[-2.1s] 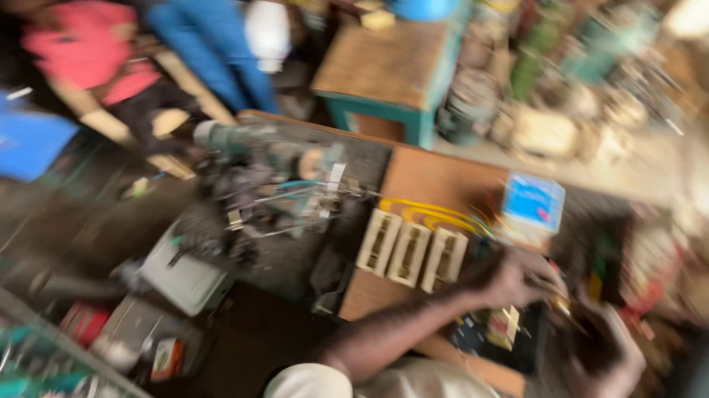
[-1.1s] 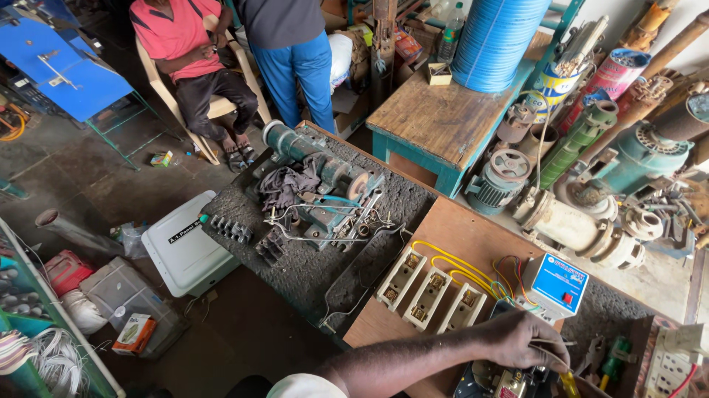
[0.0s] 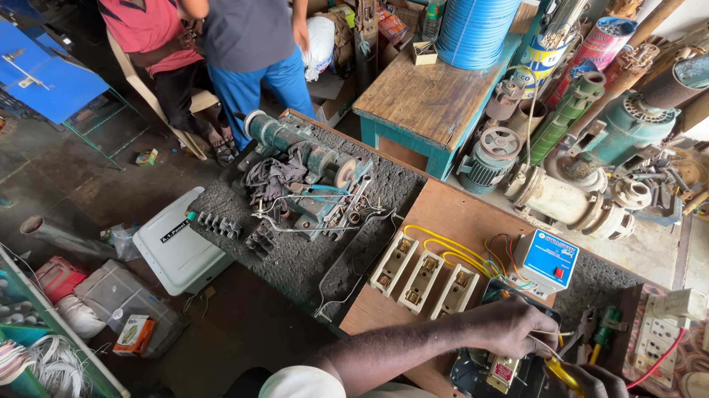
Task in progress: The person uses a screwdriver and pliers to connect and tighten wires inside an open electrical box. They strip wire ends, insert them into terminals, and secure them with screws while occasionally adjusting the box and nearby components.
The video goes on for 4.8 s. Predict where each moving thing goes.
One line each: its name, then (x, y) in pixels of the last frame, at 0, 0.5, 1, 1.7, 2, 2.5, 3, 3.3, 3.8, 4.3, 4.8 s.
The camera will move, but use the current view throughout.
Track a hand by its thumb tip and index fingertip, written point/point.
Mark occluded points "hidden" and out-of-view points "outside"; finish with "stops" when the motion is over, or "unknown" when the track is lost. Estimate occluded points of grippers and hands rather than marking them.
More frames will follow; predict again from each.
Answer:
yellow-handled screwdriver: (557, 370) (557, 371) (554, 366) (537, 367) (527, 367) (547, 376) (544, 382) (542, 385) (539, 381) (574, 395) (570, 394)
thin white wire: (541, 341) (539, 331) (540, 335) (514, 337) (502, 338) (513, 334) (511, 347) (510, 347) (514, 342) (510, 328) (514, 332)
left hand: (547, 359)/(549, 350) (543, 354)/(547, 349) (541, 356)/(541, 349) (534, 366)/(527, 355) (504, 355)/(498, 350) (519, 357)/(519, 339) (511, 358)/(509, 346) (510, 356)/(511, 344) (518, 346)/(513, 337) (502, 326)/(500, 320) (499, 317)/(509, 320)
right hand: (556, 368)/(570, 356) (554, 370)/(564, 356) (563, 379)/(565, 354) (546, 382)/(548, 363) (533, 372)/(542, 369) (529, 372)/(550, 362) (521, 368)/(527, 359) (520, 372)/(527, 363) (530, 360)/(538, 361) (565, 397)/(587, 384) (562, 396)/(589, 392)

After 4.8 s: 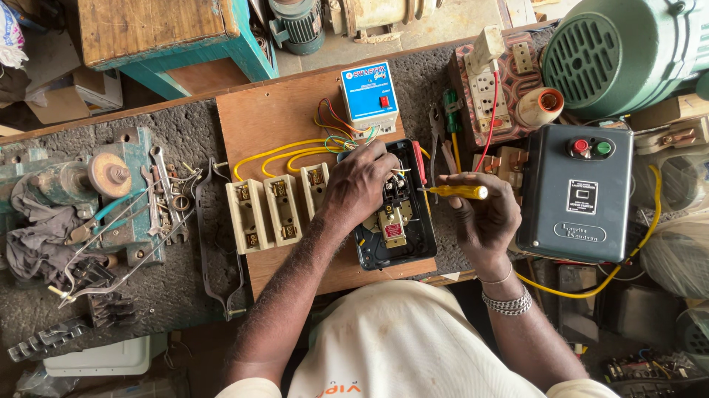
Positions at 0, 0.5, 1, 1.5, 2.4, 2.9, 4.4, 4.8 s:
yellow-handled screwdriver: (456, 191) (433, 193) (417, 203) (421, 198) (424, 162) (428, 161) (431, 160) (437, 161)
left hand: (382, 169)/(390, 166) (389, 172)/(392, 166) (392, 172)/(394, 166) (384, 170)/(394, 167) (388, 177)/(394, 169) (388, 175)/(396, 171) (392, 175)/(399, 171) (396, 174)/(404, 169)
right hand: (452, 197)/(467, 179) (429, 196)/(437, 182) (414, 217)/(426, 204) (425, 206)/(426, 201) (411, 177)/(408, 164) (413, 173)/(409, 162) (416, 180)/(413, 167) (418, 177)/(417, 165)

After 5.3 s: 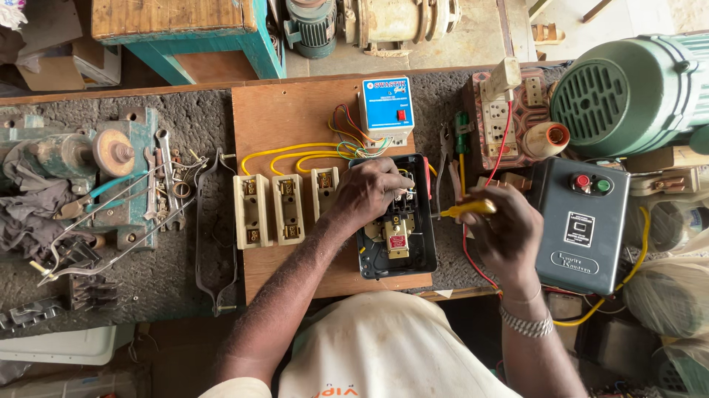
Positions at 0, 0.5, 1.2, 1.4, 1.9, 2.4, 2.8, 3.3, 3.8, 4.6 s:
yellow-handled screwdriver: (466, 209) (430, 227) (425, 227) (425, 227) (424, 226) (425, 220) (438, 192) (438, 188) (438, 194) hidden
thin white wire: (405, 187) (406, 192) (404, 192) (405, 192) (405, 191) (410, 196) (427, 172) (426, 167) (425, 169) (420, 177)
left hand: (406, 193)/(412, 185) (402, 187)/(406, 187) (402, 187)/(407, 186) (403, 188)/(407, 186) (404, 188)/(406, 186) (396, 187)/(411, 188) (428, 174)/(430, 171) (428, 171)/(429, 167) (428, 172)/(429, 168) (419, 179)/(420, 178)
right hand: (463, 213)/(473, 195) (421, 235)/(439, 226) (411, 237)/(427, 225) (411, 237)/(426, 224) (410, 236)/(423, 223) (418, 233)/(432, 235) (436, 207)/(426, 183) (435, 201)/(427, 182) (432, 201)/(426, 185) (433, 200)/(423, 189)

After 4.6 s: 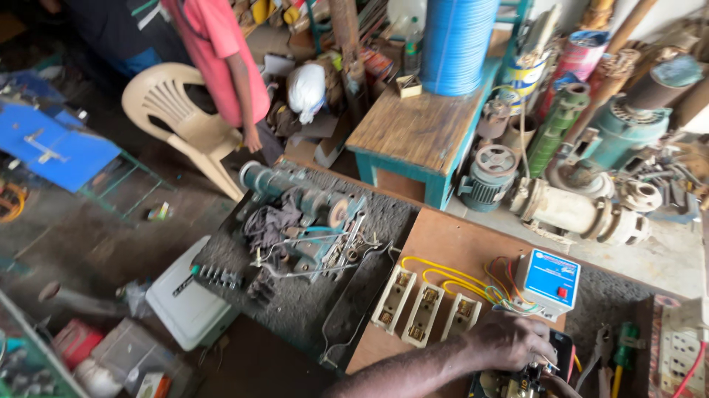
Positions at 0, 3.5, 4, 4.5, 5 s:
thin white wire: (546, 362) hidden (527, 371) (537, 384) (534, 387)
left hand: (544, 362)/(546, 362) (555, 368)/(562, 371) (530, 360)/(536, 369) (530, 369)/(540, 376) (525, 369)/(538, 378)
right hand: (550, 397)/(542, 377) outside/(571, 397) outside/(532, 397) outside outside

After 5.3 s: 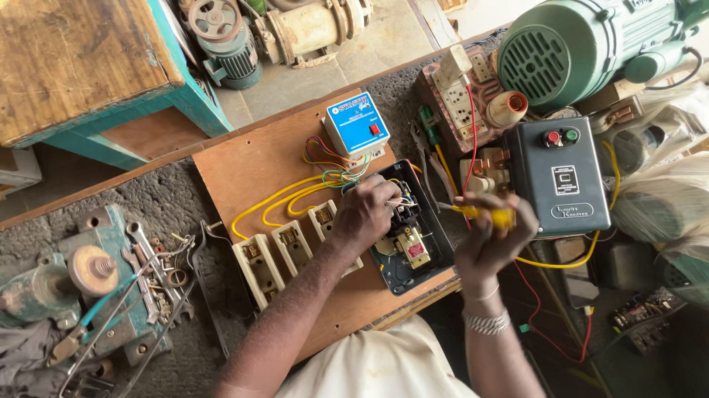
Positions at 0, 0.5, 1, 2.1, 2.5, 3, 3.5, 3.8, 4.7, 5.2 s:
yellow-handled screwdriver: (482, 213) (417, 166) (424, 181) stops
thin white wire: (401, 202) (395, 197) (376, 193) (352, 178) (353, 191) (376, 180) (391, 150) (399, 136) (392, 120) hidden
left hand: (394, 197)/(394, 197) (389, 201)/(391, 197) (374, 172)/(372, 165) (368, 176)/(362, 167) (361, 196)/(359, 186) (371, 179)/(365, 176) (399, 150)/(393, 142) (403, 149)/(387, 138) (399, 133)/(390, 118) (389, 107)/(387, 112)
right hand: (487, 211)/(506, 200) (405, 172)/(409, 149) (402, 187)/(394, 161) (399, 182)/(396, 171) (392, 159)/(394, 153) (407, 192)/(404, 179) (405, 170)/(392, 152) (405, 170)/(391, 152) unknown

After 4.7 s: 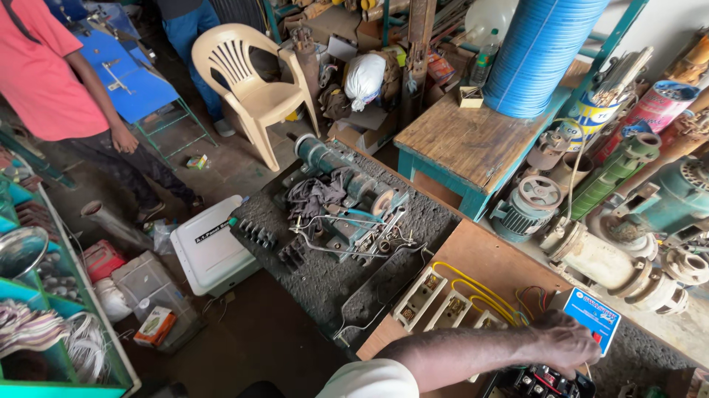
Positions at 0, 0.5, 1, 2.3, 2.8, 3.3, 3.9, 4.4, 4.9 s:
thin white wire: (587, 368) hidden hidden (558, 397) (550, 369) (520, 348) (518, 385) (514, 379) (517, 377)
left hand: (580, 383)/(587, 364) (597, 359)/(590, 359) (610, 365)/(602, 362) (549, 389)/(561, 386) (539, 362)/(542, 361) (512, 340)/(513, 335) (511, 384)/(508, 376) (503, 375)/(502, 372) (507, 374)/(505, 370)

